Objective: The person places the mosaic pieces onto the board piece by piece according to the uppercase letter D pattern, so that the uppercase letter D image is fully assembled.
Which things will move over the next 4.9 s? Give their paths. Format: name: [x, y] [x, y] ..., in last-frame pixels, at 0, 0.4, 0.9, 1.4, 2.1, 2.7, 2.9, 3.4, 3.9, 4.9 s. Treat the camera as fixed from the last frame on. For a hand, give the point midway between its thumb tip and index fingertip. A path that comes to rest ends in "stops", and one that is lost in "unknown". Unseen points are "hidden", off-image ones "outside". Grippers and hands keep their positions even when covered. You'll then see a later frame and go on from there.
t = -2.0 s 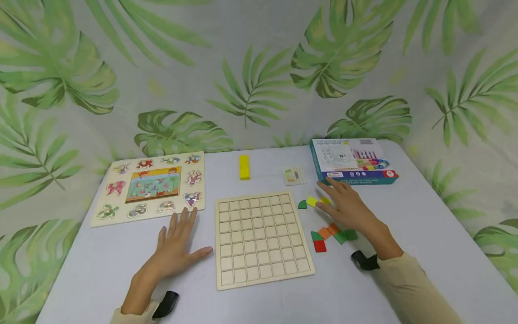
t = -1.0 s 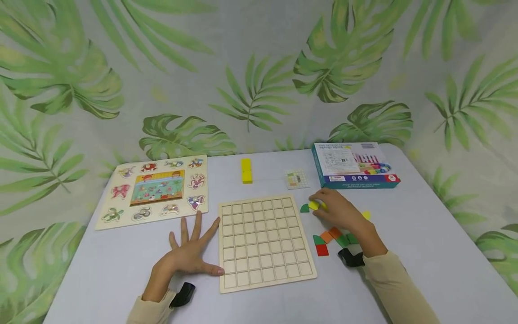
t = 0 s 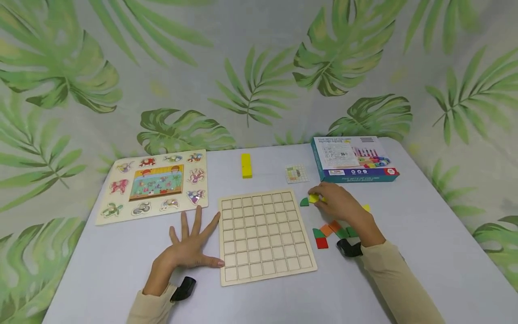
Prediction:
yellow square mosaic tile: [313, 199] [307, 195] [286, 197] [262, 206] [259, 211] stops
right hand: [315, 200] [309, 196] [287, 198] [267, 208] [262, 213] [264, 215] [265, 216] [271, 214] [295, 213] [333, 222]

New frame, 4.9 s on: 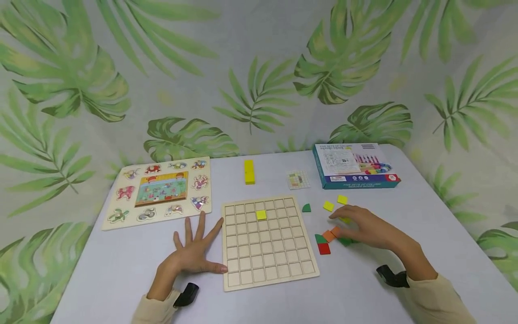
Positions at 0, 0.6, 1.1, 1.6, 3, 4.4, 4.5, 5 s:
green square mosaic tile: [355, 240] [355, 240] [355, 238] [355, 238] [333, 230] [293, 227] [289, 227] [273, 224]
right hand: [334, 227] [354, 237] [353, 239] [353, 239] [332, 230] [292, 229] [290, 229] [276, 224]

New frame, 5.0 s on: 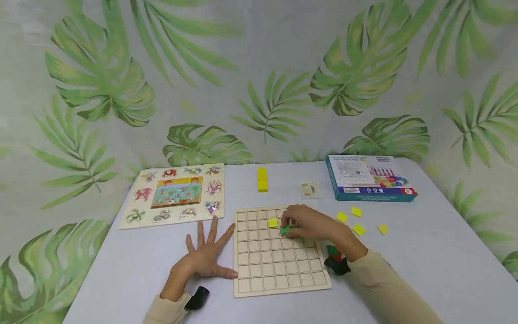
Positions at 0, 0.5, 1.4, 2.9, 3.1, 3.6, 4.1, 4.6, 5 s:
green square mosaic tile: [285, 230] [272, 226] [263, 223] stops
right hand: [288, 232] [275, 227] [266, 226] [284, 231] [295, 235] [329, 243] [357, 249] [360, 250] [361, 250]

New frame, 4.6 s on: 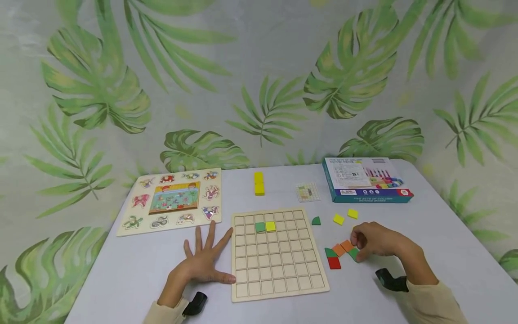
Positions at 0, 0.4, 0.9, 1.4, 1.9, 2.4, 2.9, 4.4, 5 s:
green square mosaic tile: [354, 253] [356, 252] [355, 250] [353, 246] [337, 238] [307, 229] [273, 222] [251, 228] [250, 228]
right hand: [357, 251] [358, 251] [358, 251] [357, 245] [341, 234] [311, 224] [279, 219] [255, 228] [255, 227]

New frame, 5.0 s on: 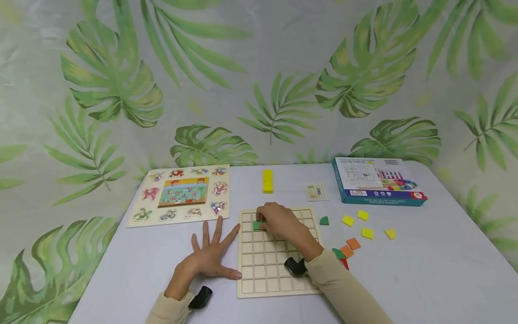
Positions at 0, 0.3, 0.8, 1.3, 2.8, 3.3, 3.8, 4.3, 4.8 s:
right hand: [262, 225] [262, 225] [261, 226] [267, 227] [317, 229] [339, 226] [344, 225] [344, 223] [335, 221]

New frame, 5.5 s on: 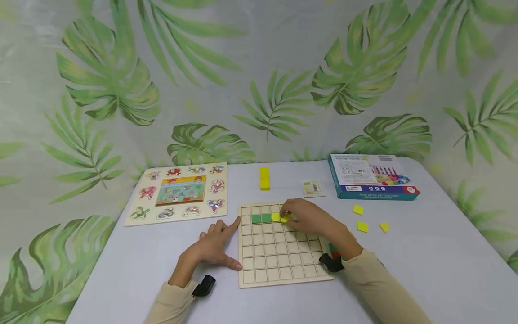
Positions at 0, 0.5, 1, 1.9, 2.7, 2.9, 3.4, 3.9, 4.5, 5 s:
yellow square mosaic tile: [285, 219] [262, 228] [259, 231] stops
right hand: [287, 220] [264, 229] [261, 232] [264, 236] [309, 216] [328, 211] [352, 210] stops

